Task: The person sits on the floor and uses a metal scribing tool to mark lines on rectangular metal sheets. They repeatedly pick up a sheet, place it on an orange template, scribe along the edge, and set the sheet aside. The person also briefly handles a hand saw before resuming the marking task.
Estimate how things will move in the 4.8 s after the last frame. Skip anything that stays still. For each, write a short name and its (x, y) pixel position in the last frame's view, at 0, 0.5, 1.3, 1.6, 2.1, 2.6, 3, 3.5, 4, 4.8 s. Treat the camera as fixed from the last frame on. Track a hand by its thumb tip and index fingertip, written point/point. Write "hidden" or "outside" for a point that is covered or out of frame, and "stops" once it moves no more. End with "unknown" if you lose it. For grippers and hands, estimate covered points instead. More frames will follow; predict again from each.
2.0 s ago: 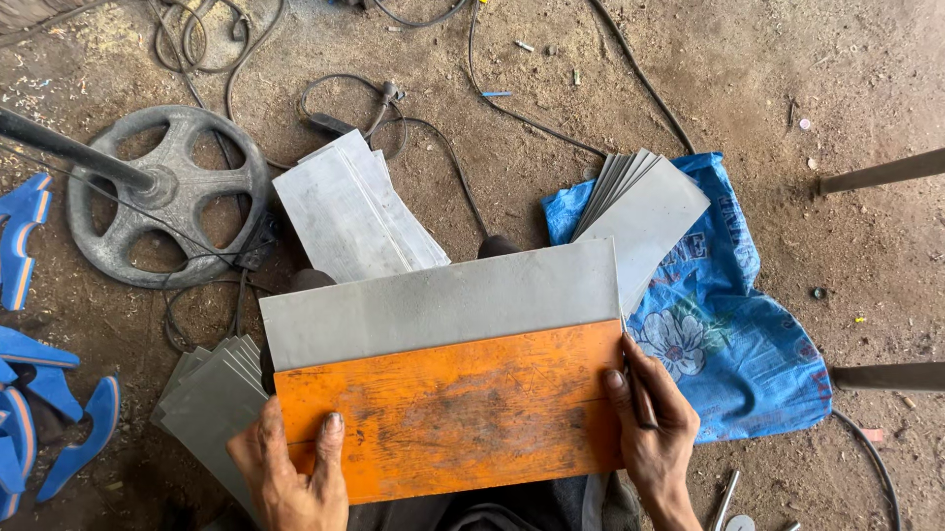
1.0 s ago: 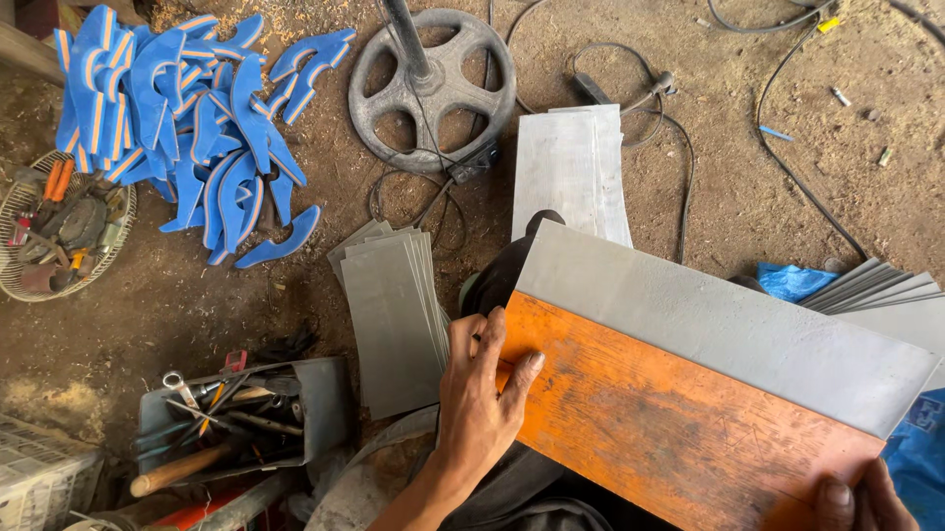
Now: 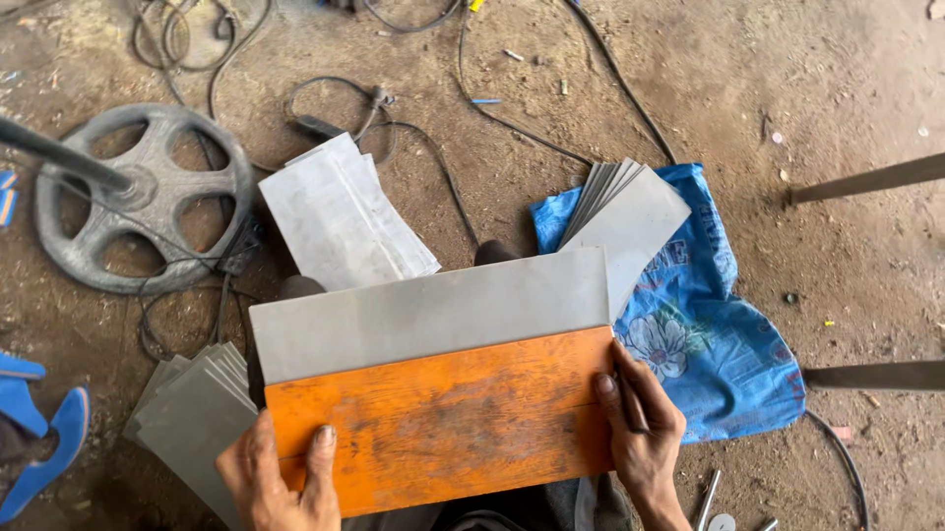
orange rectangular template: (446, 420) (459, 418) (490, 404) (514, 412) (511, 414) (479, 408) (460, 412) (461, 411) (517, 486) (521, 458)
gray rectangular metal sheet: (436, 316) (442, 310) (495, 281) (508, 273) (509, 276) (477, 288) (450, 294) (448, 292) (467, 334) (205, 301)
metal scribing tool with dark handle: (628, 391) (632, 389) (561, 335) (449, 325) (437, 329) (577, 323) (679, 321) (686, 314) (535, 246) (548, 259)
left hand: (330, 435)/(274, 412) (341, 433)/(318, 403) (506, 400)/(415, 353) (507, 395)/(424, 349) (515, 393)/(428, 350) (493, 406)/(402, 362) (466, 414)/(381, 370) (466, 413)/(386, 365) (510, 468)/(478, 449) (122, 366)/(117, 354)
right hand: (604, 380)/(619, 346) (609, 376)/(624, 344) (540, 331)/(540, 311) (415, 336)/(421, 325) (400, 343)/(406, 333) (546, 326)/(551, 322) (655, 321)/(659, 318) (662, 310)/(665, 308) (518, 269)/(508, 238) (508, 260)/(504, 250)

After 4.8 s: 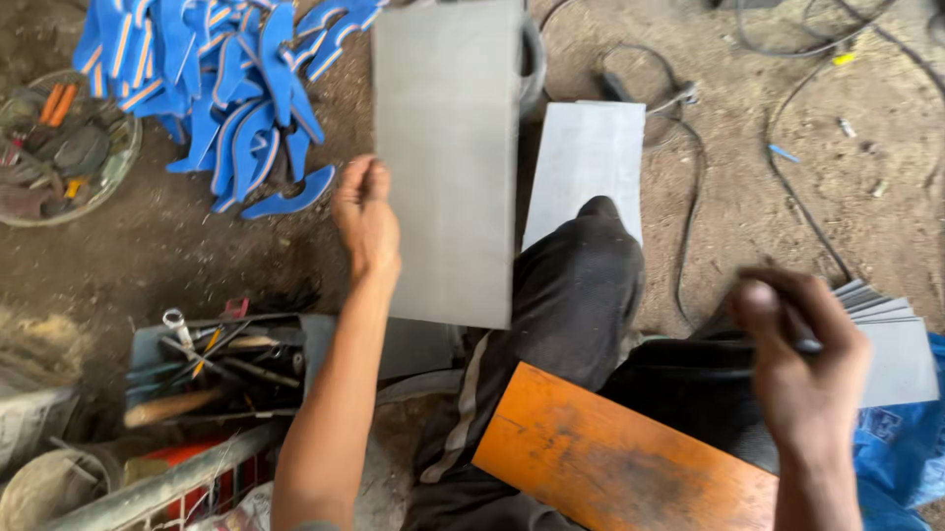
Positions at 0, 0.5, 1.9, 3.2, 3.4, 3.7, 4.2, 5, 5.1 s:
orange rectangular template: (628, 465) (628, 465) (628, 465) (680, 423) (680, 434) (679, 429) (663, 419) (672, 423) (677, 427)
gray rectangular metal sheet: (446, 162) (397, 293) (400, 273) stops
gray rectangular metal sheet: (890, 361) (890, 361) (782, 220) (661, 280) (748, 305) (750, 308) (725, 305) (737, 313) (744, 316)
metal scribing tool with dark handle: (790, 317) (840, 365) (844, 336) (757, 506) (742, 512) (776, 461) (747, 454) (754, 466) (764, 468)
left hand: (384, 166)/(386, 156) (381, 254)/(355, 248) (686, 371)/(659, 324) (654, 312)/(643, 280) (677, 350)/(663, 288) (669, 340)/(658, 290) (646, 331)/(637, 282) (669, 339)/(658, 292) (674, 341)/(664, 303)
right hand: (748, 292)/(746, 282) (820, 369)/(814, 371) (792, 286)/(811, 261) (742, 468)/(744, 466) (733, 478)/(747, 481) (747, 440)/(778, 423) (726, 428)/(765, 413) (736, 440)/(775, 425) (741, 441)/(781, 426)

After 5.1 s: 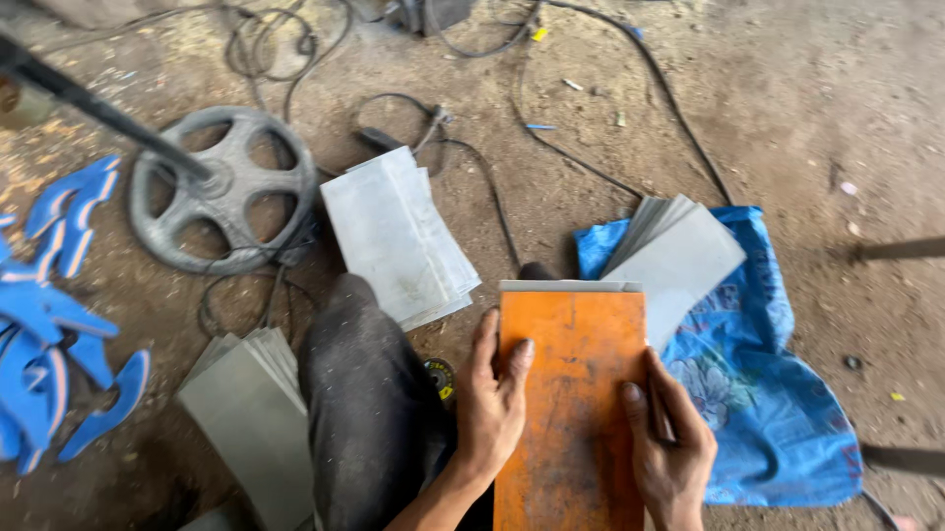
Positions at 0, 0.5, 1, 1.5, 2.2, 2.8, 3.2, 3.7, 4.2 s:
orange rectangular template: (571, 416) (580, 407) (562, 414) (576, 415) (580, 418) (588, 412) (634, 269) (552, 341) (573, 423)
gray rectangular metal sheet: (570, 286) (578, 280) (562, 285) (570, 282) (570, 283) (616, 228) (652, 186) (605, 270) (577, 282)
metal scribing tool with dark handle: (657, 401) (665, 394) (693, 393) (675, 284) (668, 282) (635, 263) (888, 291) (743, 377) (664, 354)
left hand: (526, 345)/(506, 312) (533, 337)/(514, 309) (519, 337)/(507, 313) (531, 335)/(519, 317) (539, 338)/(529, 323) (569, 321)/(559, 285) (579, 327)/(575, 311) (456, 278)/(442, 255) (528, 363)/(492, 316)
right hand: (629, 389)/(650, 356) (636, 384)/(658, 351) (666, 362)/(672, 335) (628, 273)/(637, 277) (623, 272)/(635, 275) (608, 272)/(607, 243) (831, 249)/(825, 247) (725, 358)/(715, 338) (633, 356)/(660, 322)

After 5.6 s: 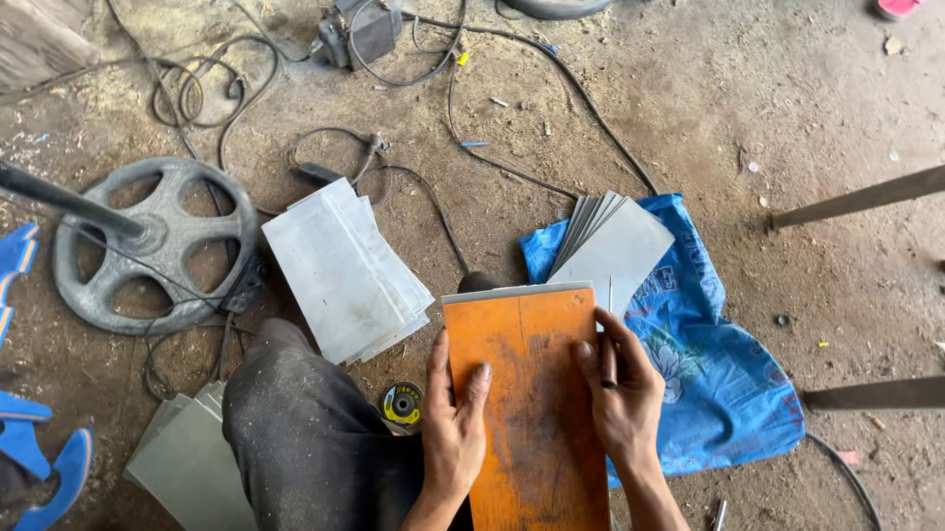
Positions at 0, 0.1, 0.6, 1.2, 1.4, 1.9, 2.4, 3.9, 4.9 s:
orange rectangular template: (532, 416) (524, 414) (525, 414) (552, 417) (554, 418) (556, 417) (484, 372) (443, 459) (539, 404)
gray rectangular metal sheet: (517, 291) (513, 292) (513, 292) (533, 292) (533, 292) (528, 290) (567, 231) (421, 358) (506, 315)
metal scribing tool with dark handle: (607, 347) (604, 347) (601, 349) (647, 293) (639, 290) (622, 281) (610, 262) (614, 382) (665, 318)
left hand: (480, 372)/(444, 335) (476, 373)/(441, 335) (474, 373)/(440, 333) (505, 373)/(473, 329) (507, 373)/(475, 330) (510, 371)/(478, 329) (513, 292)/(519, 242) (346, 480)/(264, 463) (410, 439)/(331, 438)
right hand: (581, 348)/(599, 315) (576, 349)/(595, 315) (576, 350)/(593, 317) (607, 289)/(612, 281) (592, 287)/(598, 286) (579, 279)/(586, 275) (586, 260)/(590, 238) (582, 393)/(590, 367) (644, 337)/(653, 326)

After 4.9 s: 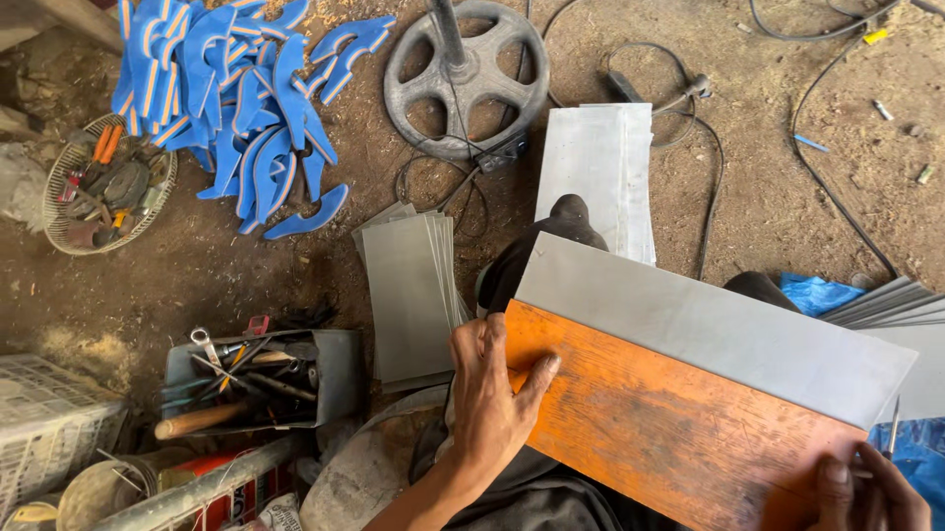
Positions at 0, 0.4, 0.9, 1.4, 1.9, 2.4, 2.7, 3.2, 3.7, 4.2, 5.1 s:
orange rectangular template: (676, 425) (680, 424) (672, 426) (568, 403) (585, 407) (621, 419) (628, 412) (660, 418) (654, 423) (630, 414) (587, 399)
gray rectangular metal sheet: (709, 329) (711, 328) (708, 331) (610, 313) (627, 314) (675, 318) (677, 308) (726, 324) (739, 334) (676, 311) (628, 305)
metal scribing tool with dark handle: (883, 465) (888, 468) (882, 470) (794, 475) (797, 482) (879, 470) (692, 354) (646, 327) (641, 329) (734, 383) (914, 476)
left hand: (559, 360)/(500, 311) (561, 359)/(508, 311) (558, 359)/(506, 311) (488, 355)/(448, 303) (510, 368)/(533, 339) (623, 424)/(572, 336) (626, 421)/(583, 331) (624, 404)/(606, 342) (612, 397)/(602, 347) (634, 422)/(586, 337) (591, 415)/(548, 326)
right hand: (835, 460)/(856, 460) (845, 458)/(860, 455) (839, 467)/(861, 470) (751, 461)/(779, 446) (758, 459)/(786, 444) (856, 433)/(864, 409) (661, 341)/(666, 338) (610, 314)/(619, 313) (600, 317)/(611, 316) (697, 366)/(706, 370) (874, 445)/(873, 448)

